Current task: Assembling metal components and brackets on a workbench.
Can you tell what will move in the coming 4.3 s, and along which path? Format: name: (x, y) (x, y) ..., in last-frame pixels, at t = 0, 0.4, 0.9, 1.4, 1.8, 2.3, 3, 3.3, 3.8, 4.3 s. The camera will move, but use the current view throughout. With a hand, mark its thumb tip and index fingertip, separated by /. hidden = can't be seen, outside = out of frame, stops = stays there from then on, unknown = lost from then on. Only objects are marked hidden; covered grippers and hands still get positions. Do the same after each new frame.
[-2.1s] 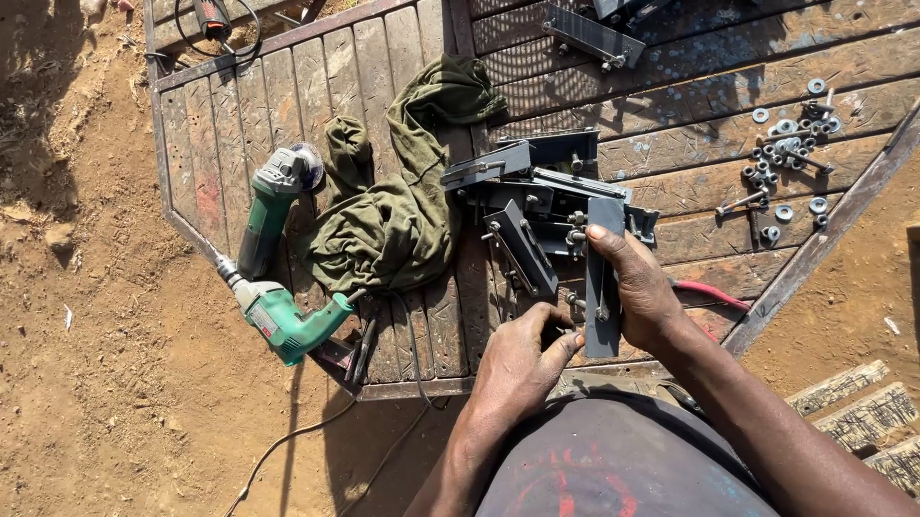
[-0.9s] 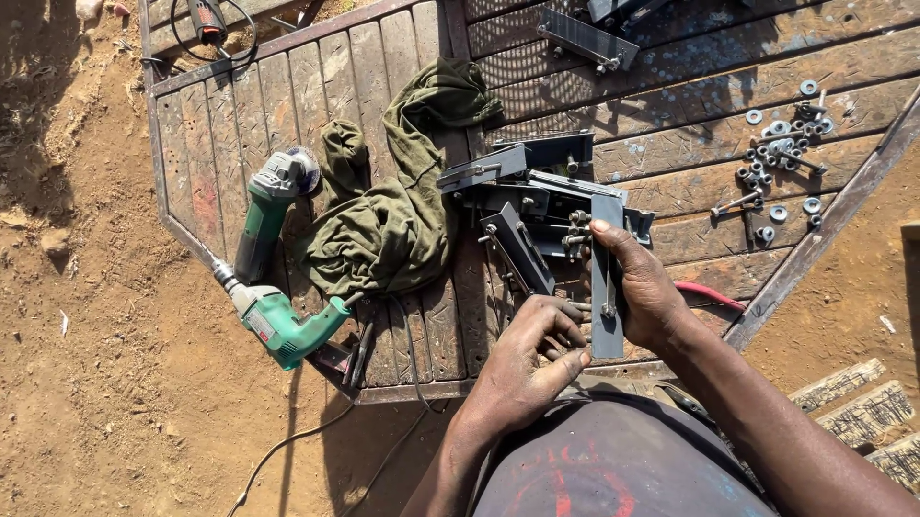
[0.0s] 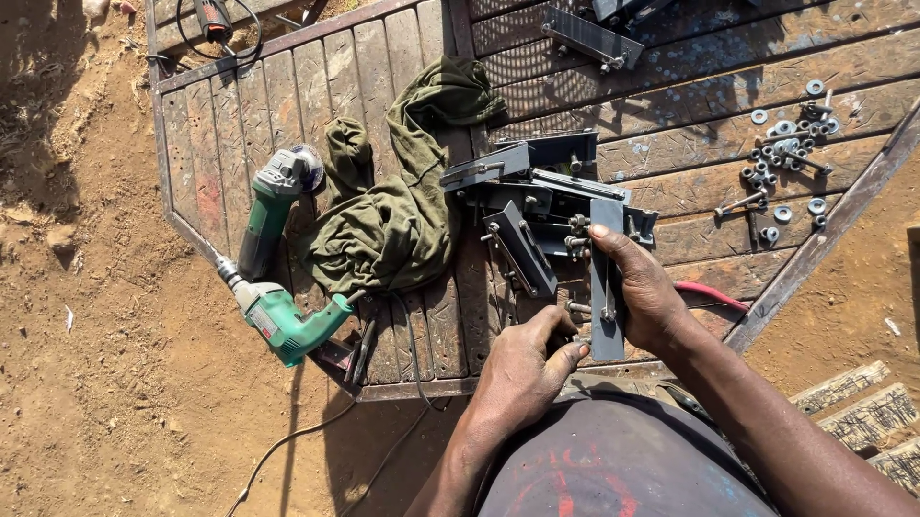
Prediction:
left hand: (583, 349)/(571, 339) (582, 351)/(570, 345) (575, 350)/(571, 351) (555, 364)/(569, 358) (578, 338)/(577, 342) (576, 344)/(575, 349) (586, 365)/(573, 356) (565, 337)/(569, 352) (543, 305)/(547, 319) (496, 322)/(484, 313)
right hand: (596, 229)/(591, 246) (595, 232)/(589, 246) (588, 232)/(581, 249) (585, 231)/(582, 249) (586, 237)/(587, 251) (577, 238)/(577, 251) (579, 236)/(581, 253) (572, 233)/(580, 249) (574, 215)/(583, 235) (616, 236)/(589, 268)

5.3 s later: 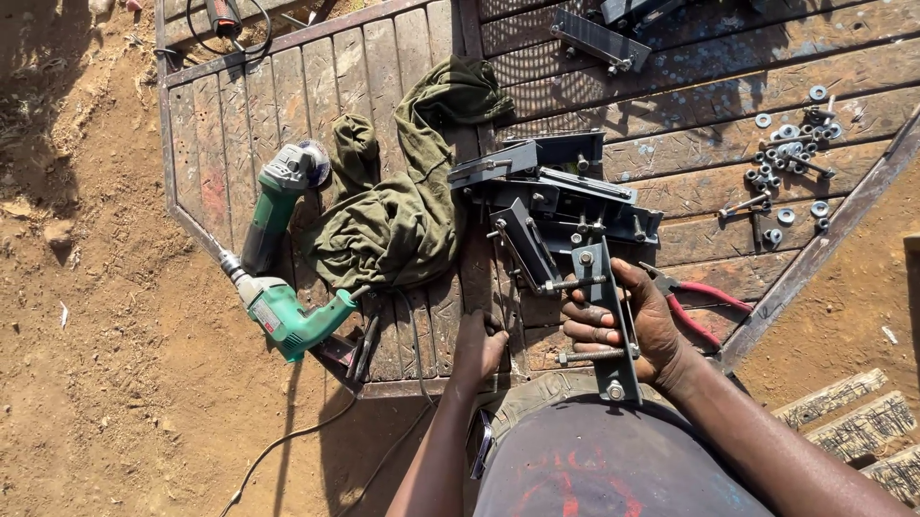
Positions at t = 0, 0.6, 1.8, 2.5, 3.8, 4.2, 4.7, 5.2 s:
gray metal bracket with bolts: (605, 322) (638, 302) hidden hidden outside stops
gray metal bracket with bolts: (561, 149) (561, 149) (540, 149) (577, 148) (563, 311) (586, 310) (552, 303) (549, 319)
left hand: (506, 335)/(497, 327) (509, 337)/(498, 329) (512, 337)/(495, 325) (512, 335)/(497, 314) (583, 302)/(574, 310) (604, 307)/(600, 308) (560, 298)/(558, 311) (477, 295)/(483, 289)
right hand: (612, 259)/(579, 295) (656, 263)/(649, 277) (560, 150)/(542, 121) (587, 162)/(609, 146) (571, 330)/(570, 303) (595, 240)/(570, 260) (575, 251)/(548, 256) (566, 258)/(554, 299)

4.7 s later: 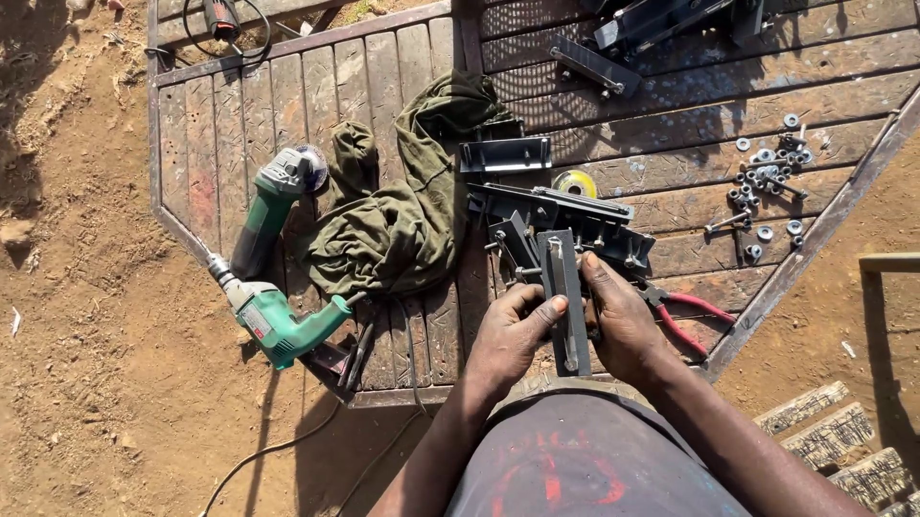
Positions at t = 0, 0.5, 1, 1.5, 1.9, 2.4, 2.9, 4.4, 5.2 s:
gray metal bracket with bolts: (563, 303) (559, 320) (549, 334) (556, 339) (557, 334) (560, 311) (547, 313) (589, 305) (613, 256)
left hand: (573, 298)/(569, 311) (492, 294)/(497, 289) (452, 325)/(465, 312) (465, 342)/(492, 338) (436, 323)/(464, 320) (490, 373)/(502, 349) (470, 354)/(482, 340) (540, 348)/(542, 342) (567, 283)/(574, 276)
right hand: (585, 254)/(559, 259) (575, 261)/(563, 301) (565, 271)/(551, 317) (580, 269)/(561, 310) (576, 273)/(557, 312) (585, 254)/(563, 296) (576, 251)/(551, 296) (619, 246)/(598, 282) (642, 209)/(624, 239)

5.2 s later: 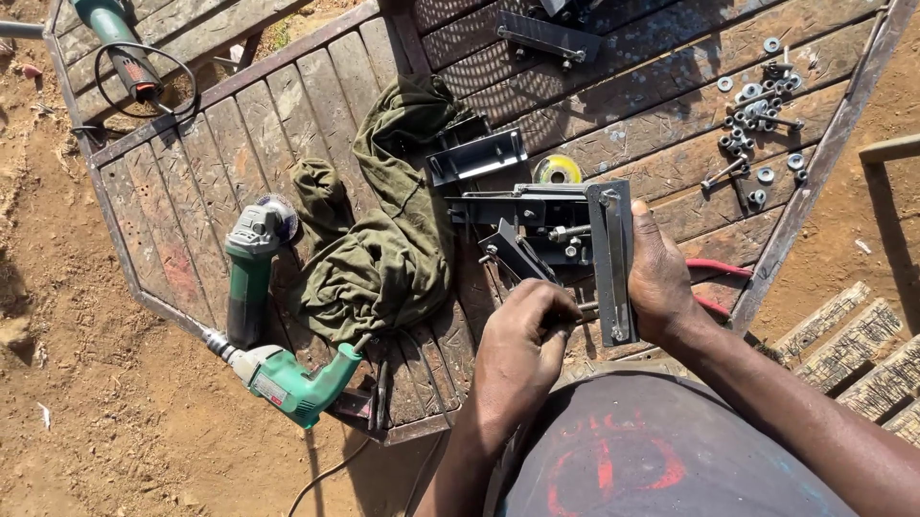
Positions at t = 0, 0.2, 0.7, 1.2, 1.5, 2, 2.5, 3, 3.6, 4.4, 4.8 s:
gray metal bracket with bolts: (612, 263) (601, 252) (607, 252) (614, 269) (617, 281) (625, 283) (618, 278) (604, 272) (607, 253) (600, 271) (586, 286)
left hand: (573, 318)/(579, 311) (563, 289)/(568, 284) (573, 308)/(577, 291) (579, 337)/(586, 326) (581, 347)/(588, 348) (598, 363)/(586, 337) (596, 347)/(570, 305) (570, 316)/(561, 311) (572, 310)/(576, 310) (606, 312)/(595, 294) (598, 329)/(588, 307)
right hand: (633, 207)/(621, 242) (620, 190)/(603, 226) (633, 192)/(611, 226) (639, 208)/(617, 247) (642, 217)/(619, 259) (655, 216)/(633, 260) (644, 211)/(620, 256) (625, 209)/(604, 246) (632, 195)/(610, 234) (623, 211)/(597, 243) (593, 227)/(568, 234)

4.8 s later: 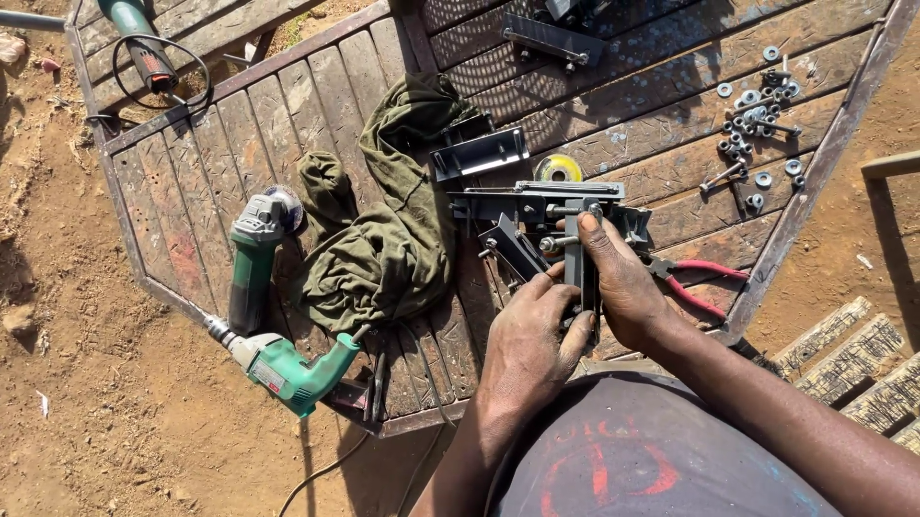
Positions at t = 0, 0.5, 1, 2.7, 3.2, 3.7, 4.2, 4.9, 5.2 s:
gray metal bracket with bolts: (581, 273) (587, 285) (587, 291) hidden hidden hidden hidden hidden hidden
gray metal bracket with U-shaped rod: (479, 154) (479, 154) (479, 154) (479, 154) (458, 160) (463, 162) (542, 126) (673, 285) (663, 317)
left hand: (589, 312)/(581, 292) (600, 325)/(605, 303) (573, 314)/(581, 296) (471, 314)/(470, 311) (467, 315)/(468, 311) (466, 316)/(469, 313) (461, 319)/(464, 316) (468, 318)/(468, 310) (545, 319)/(541, 319)
right hand: (589, 217)/(565, 225) (576, 233)/(567, 244) (570, 240)/(561, 252) unknown

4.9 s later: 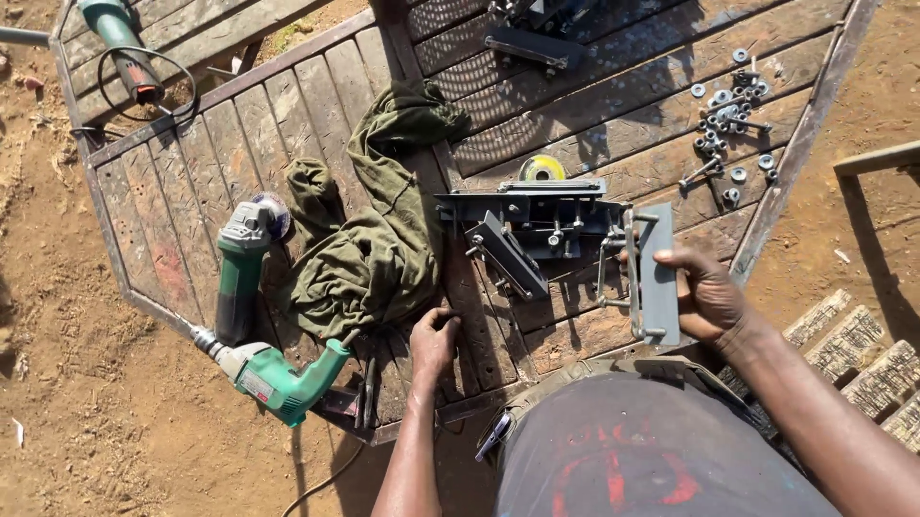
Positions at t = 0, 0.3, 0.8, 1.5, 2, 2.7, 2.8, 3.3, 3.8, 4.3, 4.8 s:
gray metal bracket with U-shaped rod: (654, 274) (646, 306) (639, 281) (642, 284) (624, 292) (618, 298) (622, 299) (622, 294) (632, 287) (628, 291) (616, 299)
left hand: (457, 318)/(457, 311) (532, 313)/(529, 314) (689, 148)/(699, 133) (694, 158)/(712, 149) (688, 166)/(702, 156) (684, 170)/(701, 161) (683, 172)/(702, 163) (688, 171)/(707, 160) (696, 170)/(707, 160) (696, 165)/(707, 153) (686, 176)/(701, 167)
right hand: (656, 256)/(639, 231) (634, 281)/(621, 269) (626, 262)/(608, 253) (616, 262)/(614, 258) (609, 267)/(605, 258) (596, 278)/(588, 270) (603, 276)/(591, 269) (604, 275)/(594, 276) (611, 268)/(606, 275) (606, 267)/(589, 266) (600, 277)/(585, 275)

